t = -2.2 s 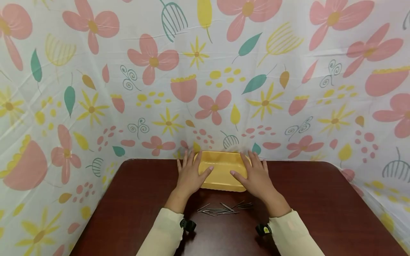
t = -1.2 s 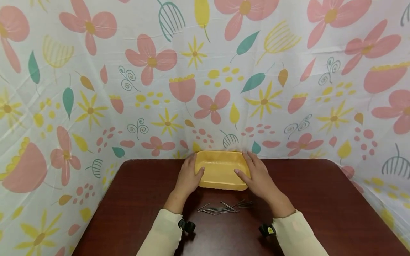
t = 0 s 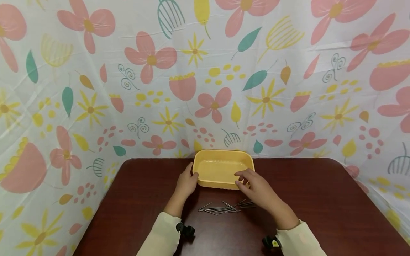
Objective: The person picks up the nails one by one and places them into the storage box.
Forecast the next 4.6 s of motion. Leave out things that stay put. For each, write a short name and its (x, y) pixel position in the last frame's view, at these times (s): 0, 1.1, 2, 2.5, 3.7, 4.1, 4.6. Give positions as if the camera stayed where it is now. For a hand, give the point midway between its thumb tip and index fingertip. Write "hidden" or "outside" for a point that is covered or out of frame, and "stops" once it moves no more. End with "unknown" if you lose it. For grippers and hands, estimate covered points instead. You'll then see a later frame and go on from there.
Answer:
metal nail: hidden hidden hidden hidden (233, 203) (229, 200) (224, 190)
right hand: (241, 180) (239, 196) (237, 203) (236, 205) (236, 205) (235, 202) (234, 194)

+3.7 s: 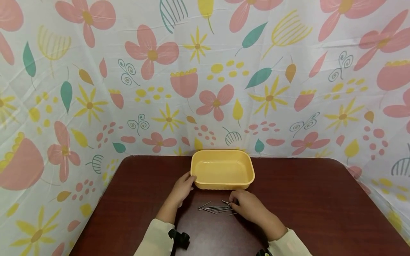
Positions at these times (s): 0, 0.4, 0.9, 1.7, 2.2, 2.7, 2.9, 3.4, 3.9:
metal nail: (234, 203) (230, 200) (225, 190) (231, 177) (232, 175) (212, 174) (212, 174) hidden hidden
right hand: (237, 204) (235, 202) (235, 193) (239, 180) (239, 178) (240, 173) (240, 174) (239, 178) (236, 187)

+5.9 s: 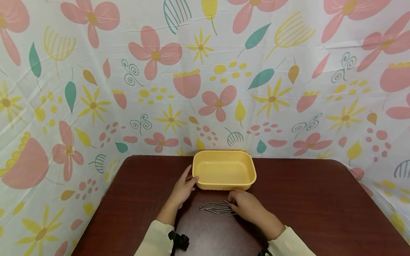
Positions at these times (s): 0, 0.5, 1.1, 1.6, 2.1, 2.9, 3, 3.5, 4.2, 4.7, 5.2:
metal nail: (229, 203) (230, 203) (229, 201) (226, 191) (229, 182) (233, 180) (234, 180) (234, 180) (234, 180) (234, 180) hidden
right hand: (236, 204) (238, 204) (236, 202) (234, 194) (237, 183) (238, 178) (238, 177) (241, 179) (244, 186) (245, 197) (247, 201)

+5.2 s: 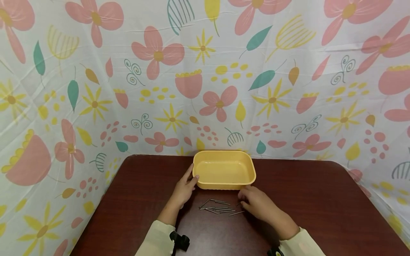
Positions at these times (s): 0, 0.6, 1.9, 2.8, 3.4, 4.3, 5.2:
metal nail: hidden (244, 202) (240, 201) (234, 182) (232, 177) (222, 163) (222, 163)
right hand: (247, 201) (249, 204) (249, 201) (243, 186) (241, 179) (241, 174) (240, 180)

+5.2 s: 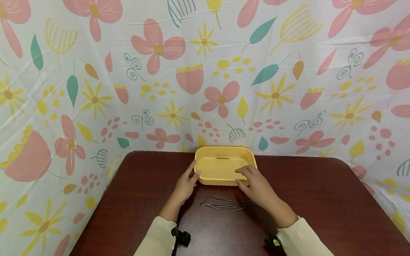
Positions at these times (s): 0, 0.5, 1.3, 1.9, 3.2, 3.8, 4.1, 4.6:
metal nail: (248, 201) (248, 201) (248, 201) (248, 202) (249, 204) (249, 202) (248, 199) (244, 189)
right hand: (242, 177) (244, 184) (253, 200) (256, 203) (258, 204) (258, 203) (257, 200) (255, 192)

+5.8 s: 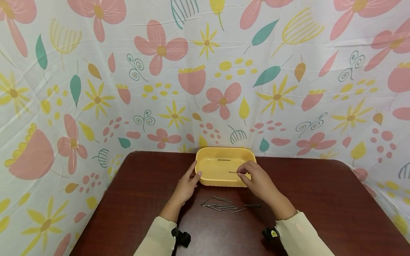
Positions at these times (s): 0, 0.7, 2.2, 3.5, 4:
right hand: (245, 175) (243, 170) (250, 178) (259, 205) (260, 206)

